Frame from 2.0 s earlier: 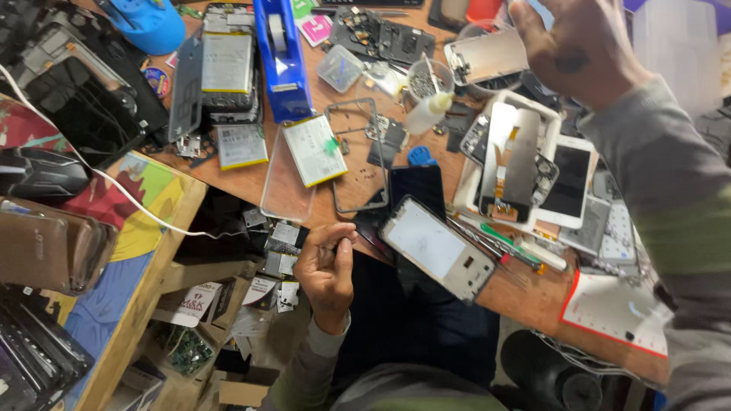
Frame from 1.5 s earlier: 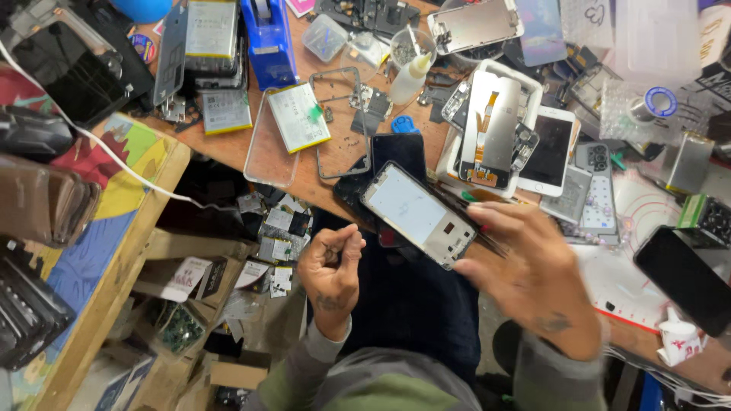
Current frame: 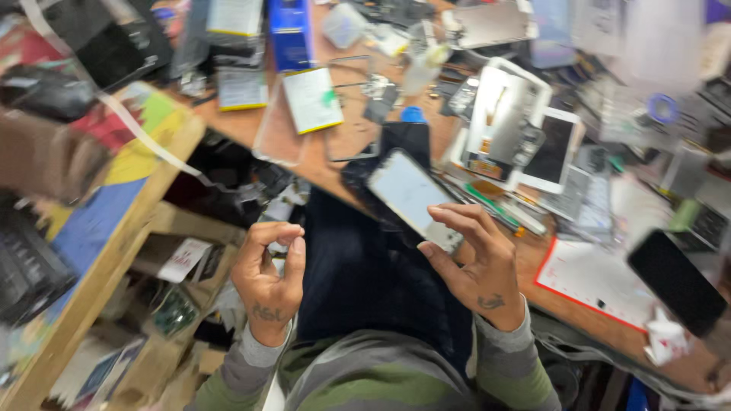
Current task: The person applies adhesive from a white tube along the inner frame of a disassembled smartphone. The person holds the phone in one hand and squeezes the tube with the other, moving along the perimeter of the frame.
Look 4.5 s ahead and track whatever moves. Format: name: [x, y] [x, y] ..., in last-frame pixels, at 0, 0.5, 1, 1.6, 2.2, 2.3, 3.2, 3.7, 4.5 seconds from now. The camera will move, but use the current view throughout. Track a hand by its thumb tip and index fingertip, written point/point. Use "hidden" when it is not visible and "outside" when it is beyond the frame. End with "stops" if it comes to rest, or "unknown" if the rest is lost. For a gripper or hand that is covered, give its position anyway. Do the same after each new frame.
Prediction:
smartphone inner frame with white sheet: [415, 202] [415, 202] [465, 215] [461, 252] [469, 276] [472, 276] [520, 292] [532, 281] [560, 297]
white adhesive tube: [666, 338] [666, 338] [666, 338] [666, 338] [697, 384] [698, 385] [638, 368] [589, 303] [536, 312]
small white tube cap: hidden hidden hidden hidden hidden hidden [630, 351] [566, 276] [492, 287]
left hand: [297, 238]/[294, 230] [375, 191]/[372, 164] [409, 209]/[401, 166] [445, 288]/[442, 206] [447, 305]/[438, 219] [448, 304]/[440, 219] [500, 315]/[483, 244] [504, 293]/[495, 270] [498, 296]/[495, 280]
right hand: [425, 246]/[436, 212] [498, 269]/[531, 238] [464, 268]/[510, 211] [501, 312]/[559, 245] [696, 403]/[722, 402] [692, 398]/[722, 399] [608, 372]/[649, 353] [556, 299]/[605, 273] [502, 310]/[538, 306]

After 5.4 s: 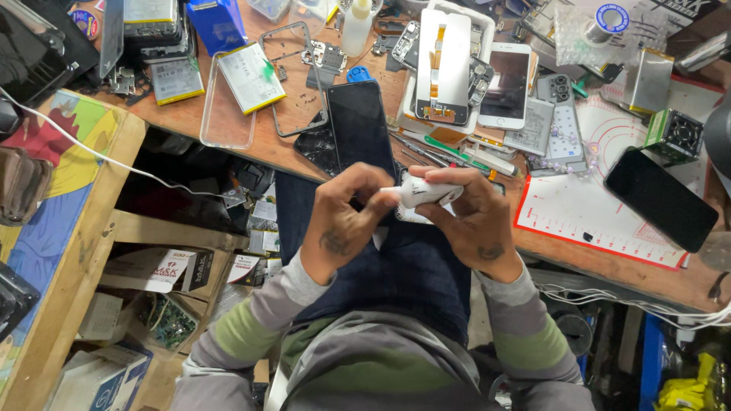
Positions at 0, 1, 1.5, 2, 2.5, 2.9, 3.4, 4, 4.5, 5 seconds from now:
smartphone inner frame with white sheet: [440, 212] [440, 212] [440, 212] [440, 212] [473, 198] [481, 191] [433, 209] [414, 199] stops
white adhesive tube: [425, 193] [497, 179] [509, 192] [517, 205] [522, 204] [522, 203] [443, 194] [428, 183] stops
small white tube cap: [387, 193] [355, 144] stops
left hand: [395, 193]/[386, 192] [364, 148]/[359, 137] [390, 176]/[370, 150] [412, 238]/[410, 160] [429, 234]/[422, 157] [444, 233]/[428, 154] [403, 262]/[397, 171] [398, 260]/[393, 169] [403, 259]/[397, 169] [404, 260]/[397, 171]
right hand: [415, 207]/[426, 171] [475, 188]/[501, 158] [497, 204]/[521, 179] [503, 211]/[525, 181] [511, 208]/[529, 174] [513, 221]/[527, 189] [434, 224]/[453, 189] [425, 215]/[439, 177] stops

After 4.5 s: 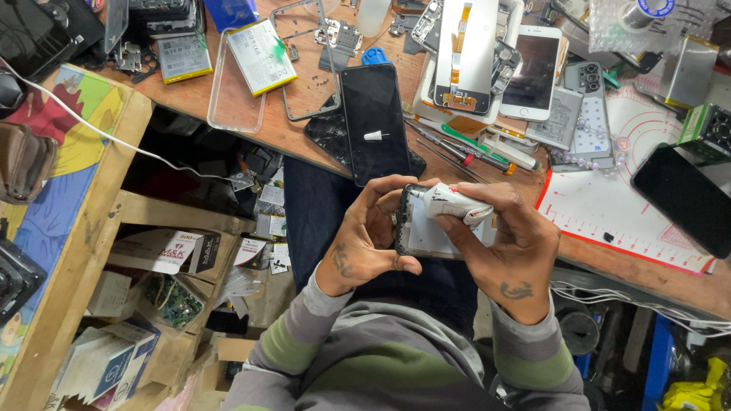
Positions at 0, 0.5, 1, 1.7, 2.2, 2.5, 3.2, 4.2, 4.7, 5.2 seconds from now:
smartphone inner frame with white sheet: [442, 229] [442, 230] [442, 229] [440, 230] [439, 231] [439, 231] [440, 234] [447, 235] [454, 238] [448, 249]
white adhesive tube: [456, 204] [456, 204] [455, 203] [453, 207] [452, 208] [451, 211] [450, 214] [475, 221] [514, 236] [541, 243]
left hand: [416, 274]/[414, 178] [418, 275]/[414, 179] [417, 274]/[414, 177] [416, 276]/[412, 178] [413, 275]/[410, 177] [413, 275]/[410, 178] [413, 276]/[410, 178] [406, 278]/[408, 179] [399, 269]/[406, 180] [381, 250]/[407, 180]
right hand: [442, 221]/[462, 187] [442, 222]/[462, 186] [443, 221]/[462, 184] [440, 226]/[459, 189] [439, 226]/[458, 189] [438, 228]/[457, 192] [439, 231]/[456, 195] [462, 238]/[487, 202] [502, 251]/[531, 223] [559, 260]/[557, 230]

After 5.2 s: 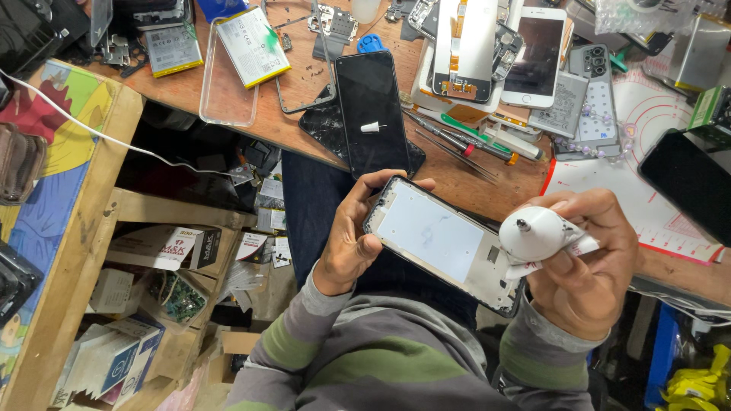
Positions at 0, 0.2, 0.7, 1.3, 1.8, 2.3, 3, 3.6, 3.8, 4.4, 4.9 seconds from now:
smartphone inner frame with white sheet: [445, 244] [445, 244] [434, 265] [425, 294] [425, 278] [410, 261] [396, 198] [367, 136] [362, 128] [379, 106] [374, 97]
white adhesive tube: [541, 237] [538, 232] [552, 228] [528, 219] [524, 215] [489, 184] [455, 152] [447, 106] [446, 92] stops
left hand: [375, 248]/[403, 173] [376, 249]/[402, 174] [336, 227]/[397, 177] [334, 233]/[408, 195] [353, 254]/[408, 192] [353, 251]/[398, 183] [328, 188]/[371, 127] [295, 119]/[339, 81] [292, 111]/[336, 75] [316, 111]/[356, 59] [311, 103]/[354, 53]
right hand: [560, 255]/[558, 223] [558, 251]/[555, 220] [572, 244]/[569, 221] [563, 226]/[533, 212] [556, 227]/[536, 205] [481, 199]/[503, 163] [448, 168]/[468, 137] [438, 148]/[474, 107] [450, 136]/[500, 86] [425, 35]/outside [436, 36]/outside

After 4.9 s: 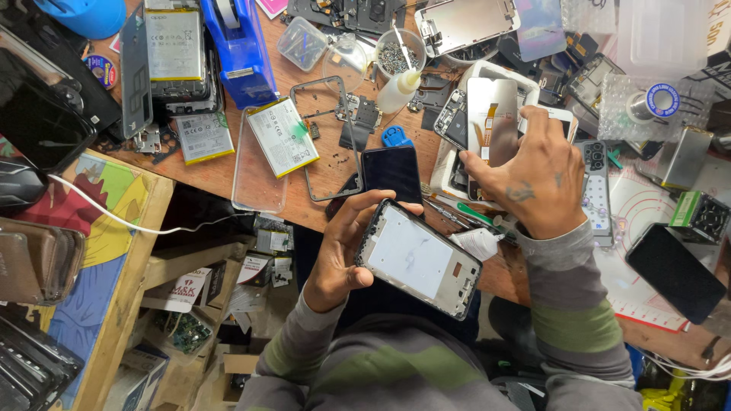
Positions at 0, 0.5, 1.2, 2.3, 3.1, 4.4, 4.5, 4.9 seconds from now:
smartphone inner frame with white sheet: [419, 259] [421, 250] [431, 249] [422, 232] [420, 255] [421, 309] [421, 309] [424, 316]
silver display panel with orange flex cable: [492, 128] [495, 120] [517, 130] [501, 118] [489, 107] [496, 125] stops
left hand: [368, 284]/[392, 190] [370, 272]/[393, 181] [382, 265]/[402, 178] [360, 238]/[392, 155] [345, 235]/[395, 172] [349, 274]/[410, 212] stops
right hand: [463, 154]/[525, 104] [480, 146]/[541, 65] [497, 163]/[594, 101] [496, 157]/[518, 128] [470, 137]/[507, 100] [429, 245]/[409, 220] stops

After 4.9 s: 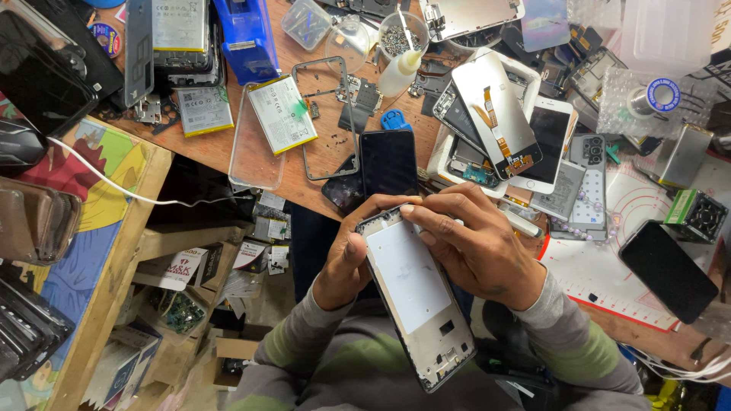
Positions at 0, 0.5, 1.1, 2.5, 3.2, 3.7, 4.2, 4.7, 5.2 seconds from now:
smartphone inner frame with white sheet: [416, 297] [413, 308] [408, 307] [399, 306] stops
left hand: [346, 244]/[413, 201] [347, 247]/[430, 219] [359, 263]/[430, 239] [317, 249]/[396, 215] [328, 252]/[401, 214] [330, 249]/[401, 211] stops
right hand: [425, 234]/[407, 208] [456, 219]/[451, 192] [426, 231]/[427, 232] [412, 236]/[396, 216] [408, 242]/[390, 221] [409, 238]/[392, 219] stops

